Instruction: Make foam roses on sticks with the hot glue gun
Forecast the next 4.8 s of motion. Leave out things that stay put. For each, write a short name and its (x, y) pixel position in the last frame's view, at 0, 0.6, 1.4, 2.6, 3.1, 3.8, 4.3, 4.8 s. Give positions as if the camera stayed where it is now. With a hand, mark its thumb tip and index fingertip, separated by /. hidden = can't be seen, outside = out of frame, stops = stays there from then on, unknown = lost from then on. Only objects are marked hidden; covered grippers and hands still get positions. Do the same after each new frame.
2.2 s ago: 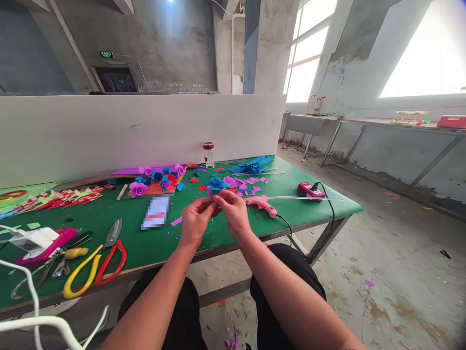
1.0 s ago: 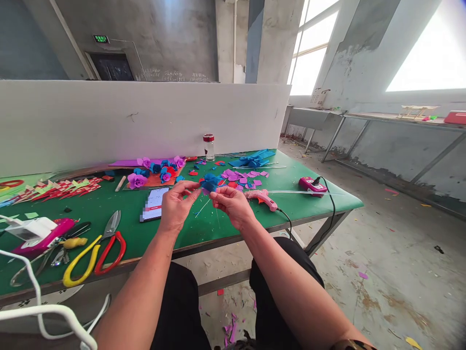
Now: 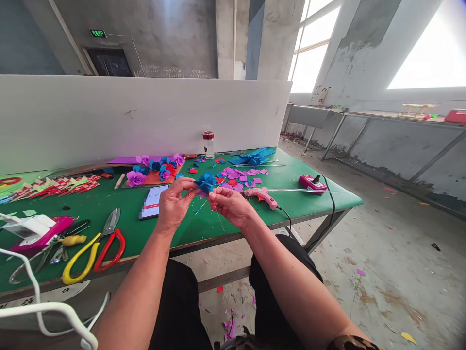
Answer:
left hand: (203, 190)/(198, 188) (207, 191)/(205, 190) (206, 190)/(204, 189) (205, 195)/(197, 186) (205, 192)/(203, 197) (207, 193)/(202, 197) (208, 189)/(204, 187) (208, 187)/(201, 188)
right hand: (209, 194)/(213, 195) (210, 192)/(214, 188) (206, 194)/(214, 189) (208, 195)/(208, 186) (207, 194)/(208, 191) (205, 195)/(206, 191) (206, 195)/(206, 192) (210, 190)/(212, 191)

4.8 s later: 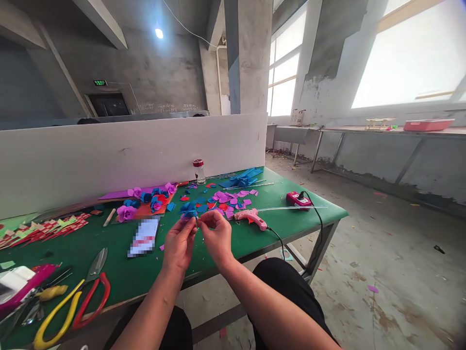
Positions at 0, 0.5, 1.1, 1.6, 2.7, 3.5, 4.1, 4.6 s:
blue foam rose on a stick: (189, 210) (184, 210) (193, 212) (200, 213) (194, 211) stops
pink hot glue gun: (250, 217) (250, 217) (250, 217) (251, 214) (231, 206) (227, 208) stops
left hand: (197, 219)/(191, 219) (196, 218)/(190, 220) (200, 220)/(196, 218) (205, 224)/(202, 223) (198, 220)/(193, 220) stops
right hand: (199, 222)/(201, 222) (196, 224)/(196, 225) (222, 210)/(221, 214) (255, 218)/(262, 226) (231, 220)/(235, 214) (229, 219)/(227, 212) stops

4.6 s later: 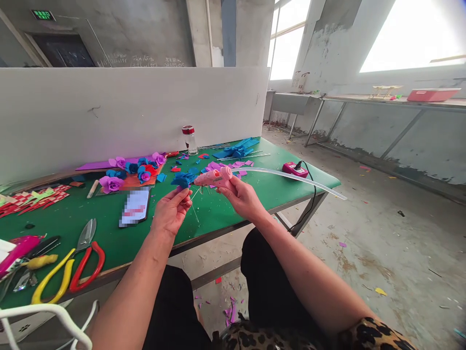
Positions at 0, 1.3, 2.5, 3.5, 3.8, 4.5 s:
blue foam rose on a stick: (184, 179) (186, 180) (185, 179) (174, 178) (175, 178) (178, 180)
pink hot glue gun: (217, 178) (218, 177) (220, 177) (234, 181) (234, 182) (233, 190)
left hand: (191, 190)/(185, 190) (192, 190)/(188, 190) (191, 190)/(186, 190) (180, 191)/(179, 187) stops
right hand: (220, 189)/(218, 181) (220, 188)/(226, 191) (223, 188)/(225, 190) (238, 190)/(240, 192) (241, 191)/(240, 188) (237, 193)/(245, 198)

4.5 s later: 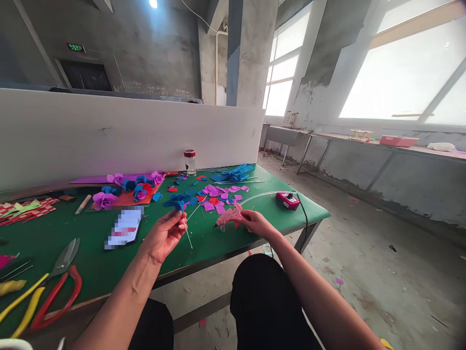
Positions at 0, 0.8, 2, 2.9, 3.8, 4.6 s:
blue foam rose on a stick: (180, 202) (184, 202) (174, 203) (188, 204) (196, 201) (195, 204)
pink hot glue gun: (232, 216) (241, 222) stops
left hand: (182, 214)/(181, 212) (190, 215)/(187, 213) (182, 210)/(176, 213) (194, 215)/(189, 214) (193, 221)/(192, 209) (174, 209)/(174, 204)
right hand: (235, 219)/(243, 224) (197, 215)/(192, 213) (209, 210)/(208, 210) (204, 208)/(210, 219) (194, 211)/(197, 214) (198, 214)/(200, 217)

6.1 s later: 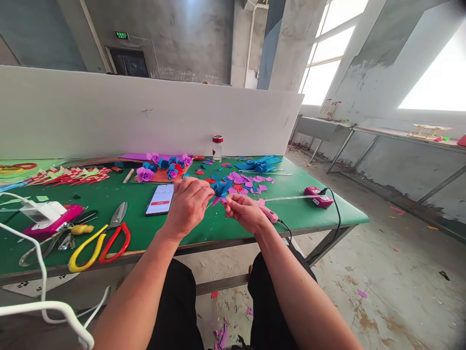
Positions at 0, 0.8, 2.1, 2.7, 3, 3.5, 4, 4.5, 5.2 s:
blue foam rose on a stick: (221, 189) (227, 192) (225, 183) (220, 187) (220, 189) (219, 189) (231, 188) (227, 192) (233, 177)
left hand: (212, 194)/(215, 196) (195, 193)/(197, 185) (214, 191)/(210, 188) (215, 193)/(213, 192) (215, 194)/(212, 195) (209, 188)/(206, 189) (210, 189)/(219, 189) (217, 192)/(213, 196) (219, 190)/(218, 194)
right hand: (226, 199)/(228, 204) (227, 197)/(227, 199) (225, 196)/(226, 197) (223, 201)/(221, 204) (224, 204)/(225, 208) (223, 203)/(225, 207) (230, 194)/(230, 201) (231, 196)/(227, 204) (230, 191)/(229, 191)

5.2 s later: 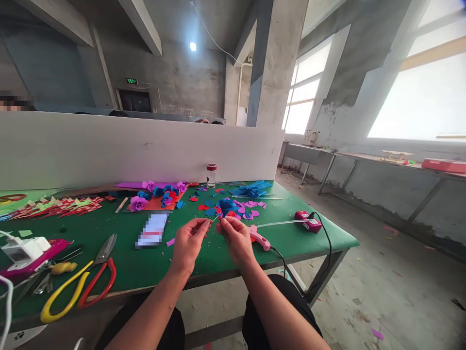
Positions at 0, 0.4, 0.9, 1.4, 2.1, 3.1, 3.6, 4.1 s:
blue foam rose on a stick: (226, 207) (217, 210) (216, 211) (203, 209) (208, 211) (195, 208) stops
pink hot glue gun: (257, 236) (257, 236) (257, 236) (257, 236) (252, 219) (232, 210) (228, 213) (228, 214)
left hand: (213, 220)/(212, 223) (220, 225)/(222, 224) (221, 225)/(215, 222) (215, 221)/(206, 218) (215, 224)/(208, 219) (204, 220)/(197, 216) (207, 220)/(199, 217) (209, 221)/(201, 216)
right hand: (223, 221)/(223, 221) (223, 221)/(225, 224) (225, 223)/(229, 224) (257, 212)/(259, 218) (259, 224)/(259, 227) (235, 224)/(235, 209) (231, 227)/(230, 208) (232, 226)/(231, 212)

